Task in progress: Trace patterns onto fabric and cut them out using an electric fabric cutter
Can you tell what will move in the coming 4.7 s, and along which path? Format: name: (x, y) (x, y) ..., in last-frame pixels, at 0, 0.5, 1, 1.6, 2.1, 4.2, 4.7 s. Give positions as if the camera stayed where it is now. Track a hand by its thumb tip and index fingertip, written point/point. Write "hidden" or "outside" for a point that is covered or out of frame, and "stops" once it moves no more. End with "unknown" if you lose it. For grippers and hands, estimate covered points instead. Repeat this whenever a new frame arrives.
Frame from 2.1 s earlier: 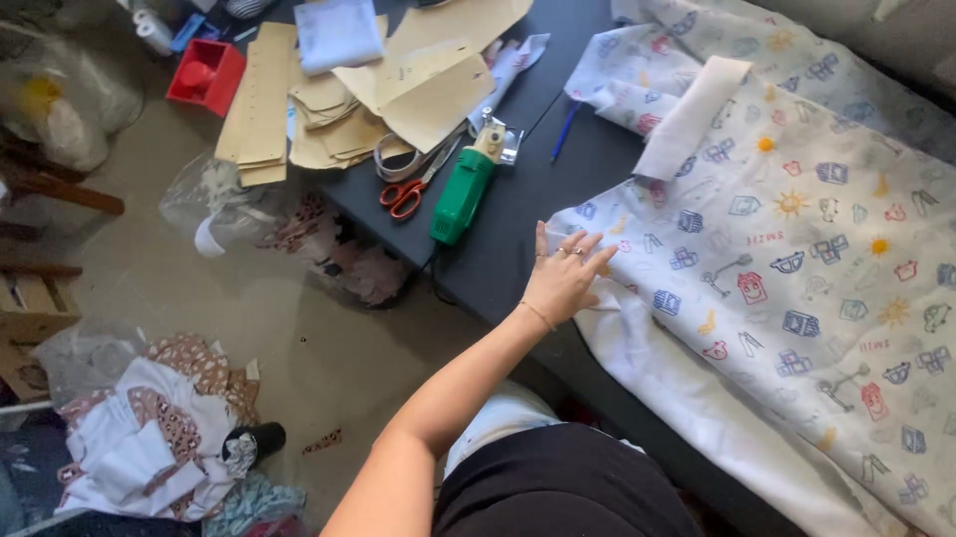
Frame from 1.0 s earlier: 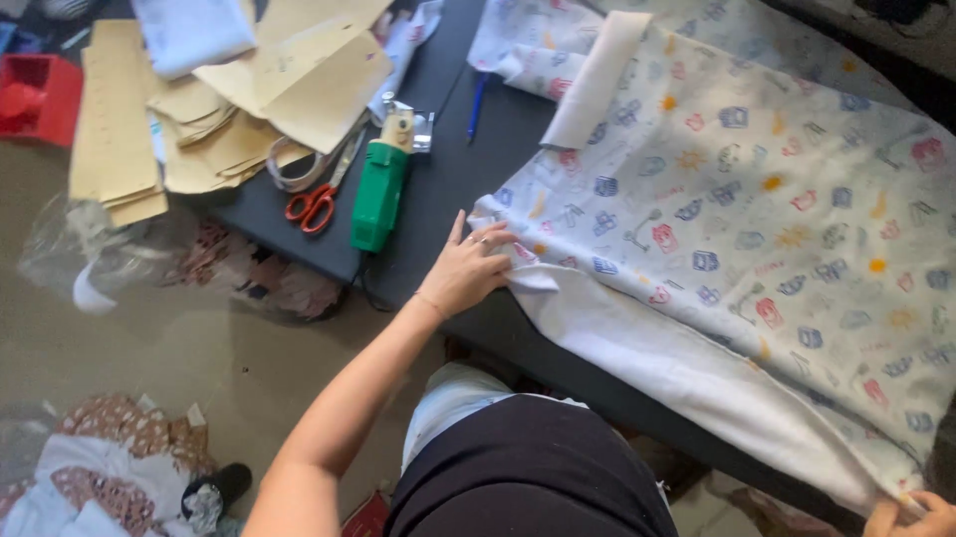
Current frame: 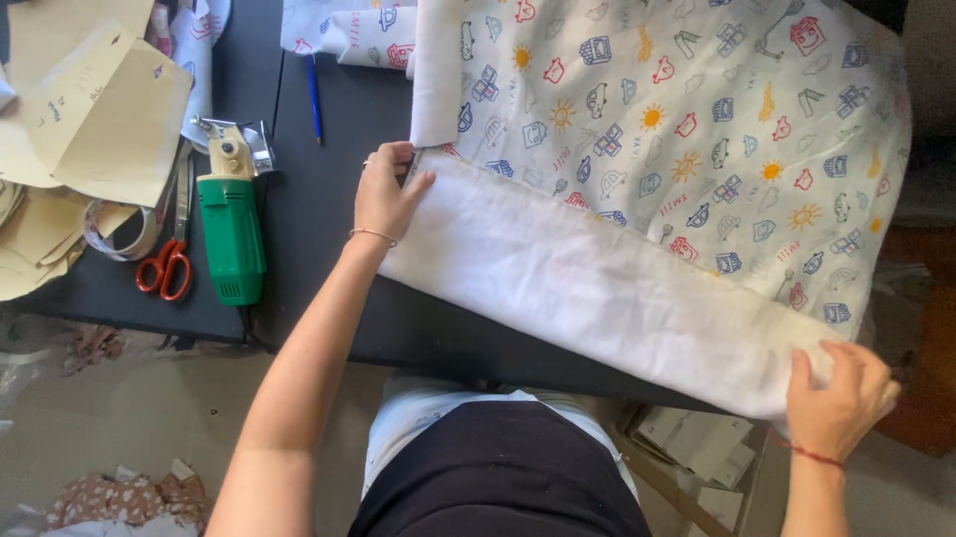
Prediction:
white printed fabric: (650, 186) (654, 186) (588, 156) (608, 145) (641, 184) (618, 185) (631, 180)
left hand: (430, 174)/(414, 151) (504, 72)/(441, 13) (396, 22)/(364, 1) (388, 224)/(370, 241) (370, 296)/(357, 303) (375, 220)/(365, 216) (381, 197)/(378, 170)
right hand: (800, 354)/(821, 348) (852, 235)/(881, 235) (833, 132)/(834, 126) (818, 316)/(823, 320) (912, 380)/(898, 375) (886, 275)/(881, 272) (803, 258)/(834, 226)

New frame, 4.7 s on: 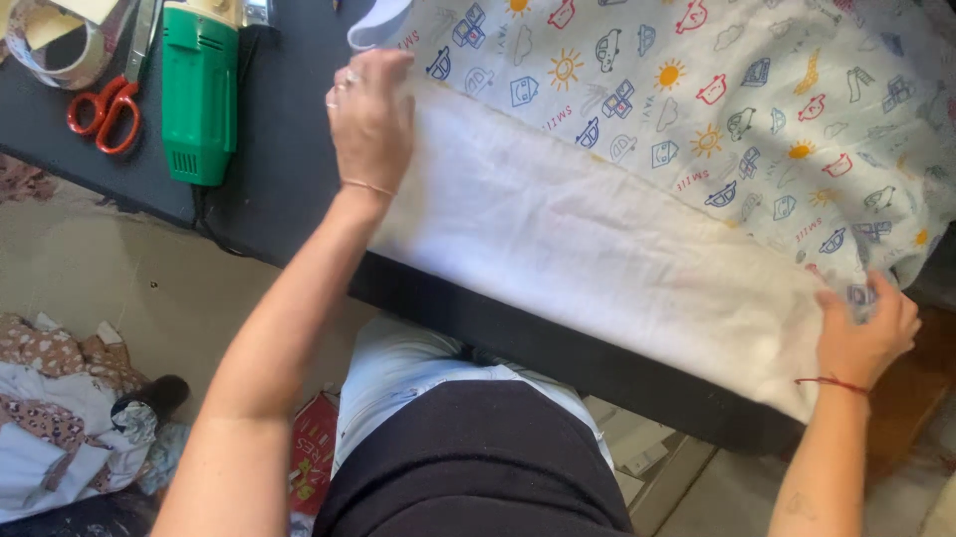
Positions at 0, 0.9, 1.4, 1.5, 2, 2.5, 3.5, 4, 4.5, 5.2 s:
white printed fabric: (672, 164) (655, 140) stops
blue pen with white cap: outside outside outside outside (258, 76) (592, 212) (686, 271) (691, 260) (708, 298) (456, 144)
large brown peaked paper pattern: outside outside outside outside outside (503, 309) (523, 236) (526, 228) (537, 232) (530, 224)
left hand: (399, 97)/(406, 61) (193, 213)/(200, 195) outside outside outside (64, 367)/(198, 412) (392, 188)/(364, 166) (429, 200)/(450, 198) (492, 270)/(468, 166) (481, 254)/(456, 164)
right hand: (820, 298)/(869, 275) (342, 227)/(320, 199) outside outside (227, 35)/(238, 85) (571, 211)/(596, 157) (654, 260)/(672, 259) (653, 251)/(674, 252) (683, 274)/(696, 286) (423, 124)/(413, 116)

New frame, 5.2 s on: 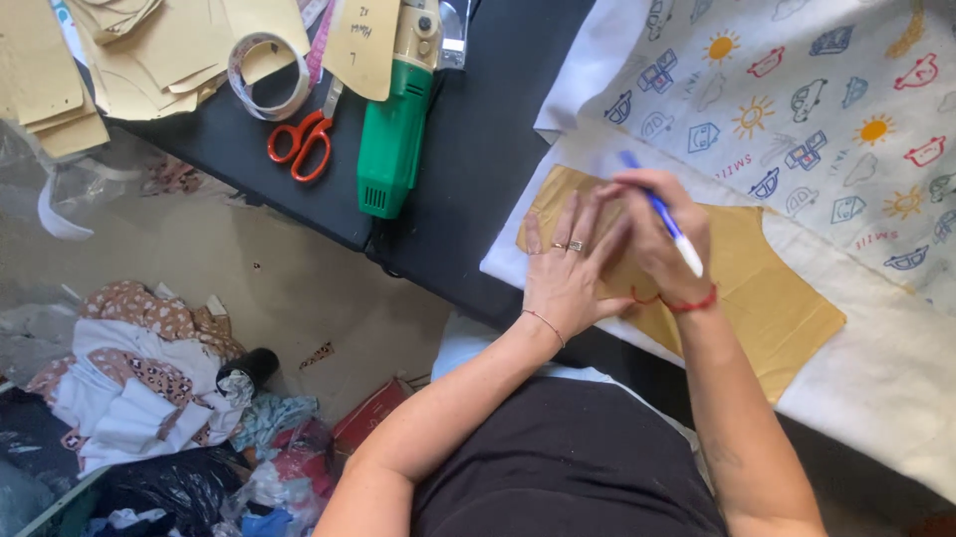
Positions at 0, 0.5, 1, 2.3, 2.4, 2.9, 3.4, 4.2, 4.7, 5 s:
blue pen with white cap: (663, 215) (809, 366) (588, 191) (793, 237) (828, 242) (823, 295) (881, 405) (843, 422) (801, 386) (594, 278)
large brown peaked paper pattern: (702, 283) (671, 273) (685, 276) stops
left hand: (636, 303)/(627, 215) (579, 260)/(596, 239) (614, 298)/(600, 240) (610, 308)/(613, 232) (609, 302)/(614, 234) (720, 298)/(755, 247) (782, 341)/(811, 331) (752, 360)/(802, 332) (563, 242)/(572, 242) (555, 247)/(573, 241)
right hand: (627, 190)/(617, 182) (785, 340)/(822, 333) (547, 216)/(547, 204) (753, 217)/(754, 212) (793, 224)/(796, 218) (817, 271)/(812, 264) (887, 377)/(899, 368) (857, 402)/(854, 375) (787, 362)/(766, 330) (578, 280)/(566, 268)

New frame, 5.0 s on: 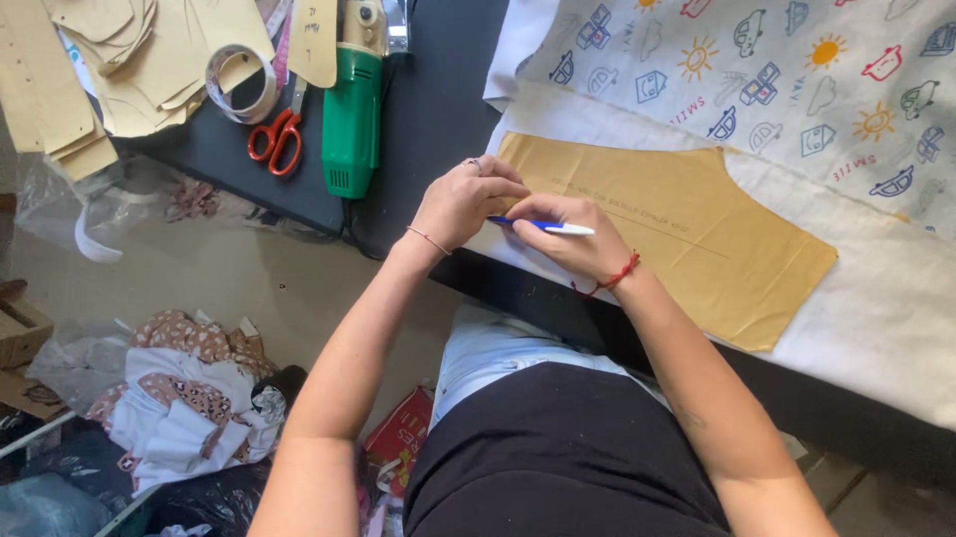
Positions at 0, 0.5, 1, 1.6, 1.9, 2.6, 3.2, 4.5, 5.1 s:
blue pen with white cap: (539, 225) (799, 352) (919, 305) (904, 314) stops
large brown peaked paper pattern: (665, 231) (665, 231) (637, 225) (659, 376) outside (533, 518) hidden hidden hidden
green electric fabric cutter: (354, 100) (354, 100) (354, 100) (354, 100) (354, 100) (354, 100) (354, 100) (747, 481) (780, 441)
left hand: (507, 205)/(523, 196) (504, 199)/(529, 195) (518, 204)/(540, 200) (517, 274)/(539, 246) (501, 289)/(528, 252) (490, 285)/(521, 255) (350, 281)/(375, 281) (712, 345)/(745, 337) (730, 343)/(764, 336)
right hand: (518, 225)/(506, 216) (768, 350)/(756, 344) (899, 321)/outside (687, 524)/(681, 521) outside (481, 494)/(477, 506) (410, 249)/(419, 235) (713, 464)/(753, 457) (753, 419)/(789, 426)

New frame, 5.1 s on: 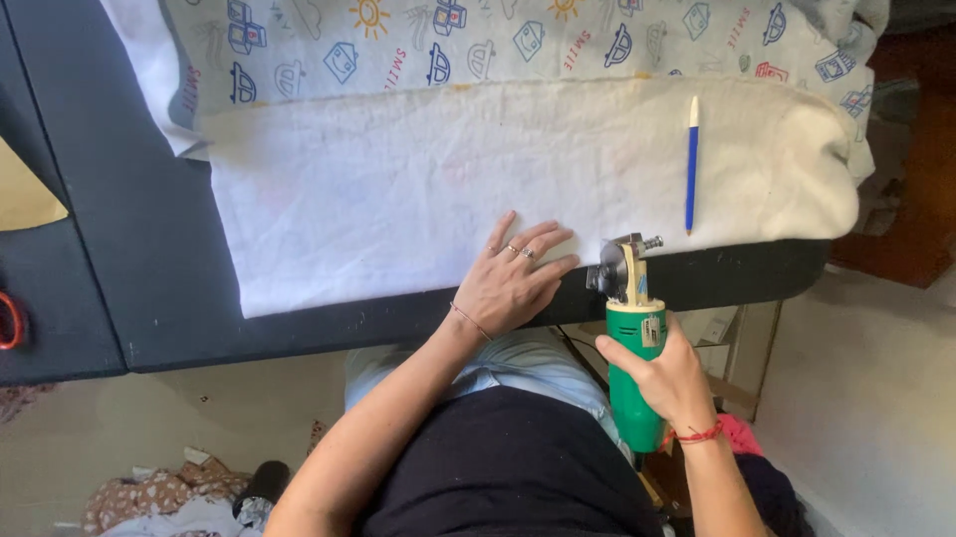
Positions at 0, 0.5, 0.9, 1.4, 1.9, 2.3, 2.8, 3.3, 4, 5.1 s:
green electric fabric cutter: (635, 346) (640, 277) (645, 208) (706, 156) (614, 127) (545, 130) (518, 60) (467, 64) (299, 127) (690, 285)
left hand: (556, 281)/(575, 262) (557, 275)/(572, 258) (554, 272)/(564, 260) (431, 209)/(442, 214) (424, 208)/(438, 214) (421, 208)/(432, 213) (332, 259)/(341, 257) (205, 298)/(185, 283) (211, 297)/(193, 283) (251, 357)/(248, 339)
right hand: (595, 347)/(639, 327) (591, 271)/(638, 261) (595, 206)/(639, 190) (702, 197)/(695, 143) (623, 177)/(604, 115) (527, 172)/(543, 120) (542, 102)/(518, 54) (501, 100)/(458, 47) (326, 171)/(305, 115) (707, 325)/(683, 269)

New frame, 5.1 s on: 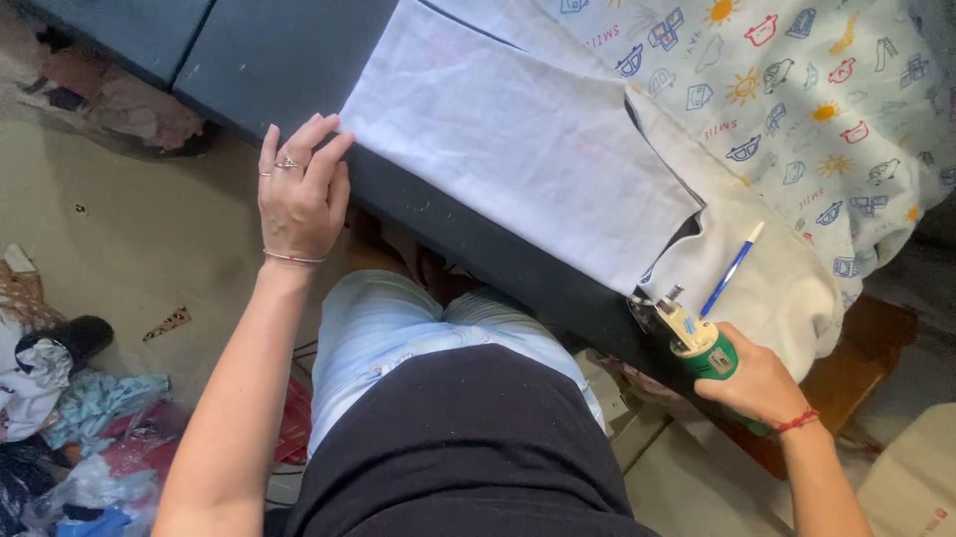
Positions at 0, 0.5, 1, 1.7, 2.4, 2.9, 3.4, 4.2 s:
green electric fabric cutter: (702, 351) (681, 313) (654, 293) (591, 246) (494, 162) (428, 115) (342, 191) (359, 69)
left hand: (335, 159)/(351, 140) (339, 164)/(355, 142) (334, 157)/(350, 139) (331, 156)/(347, 123) (332, 155)/(350, 123) (337, 101)/(326, 99) (307, 63)/(294, 70) (285, 81)/(277, 87)
right hand: (703, 386)/(699, 337) (686, 357)/(683, 302) (657, 335)/(658, 293) (578, 288)/(595, 237) (475, 207)/(508, 155) (404, 168)/(448, 123) (300, 171)/(354, 187) (300, 30)/(371, 78)

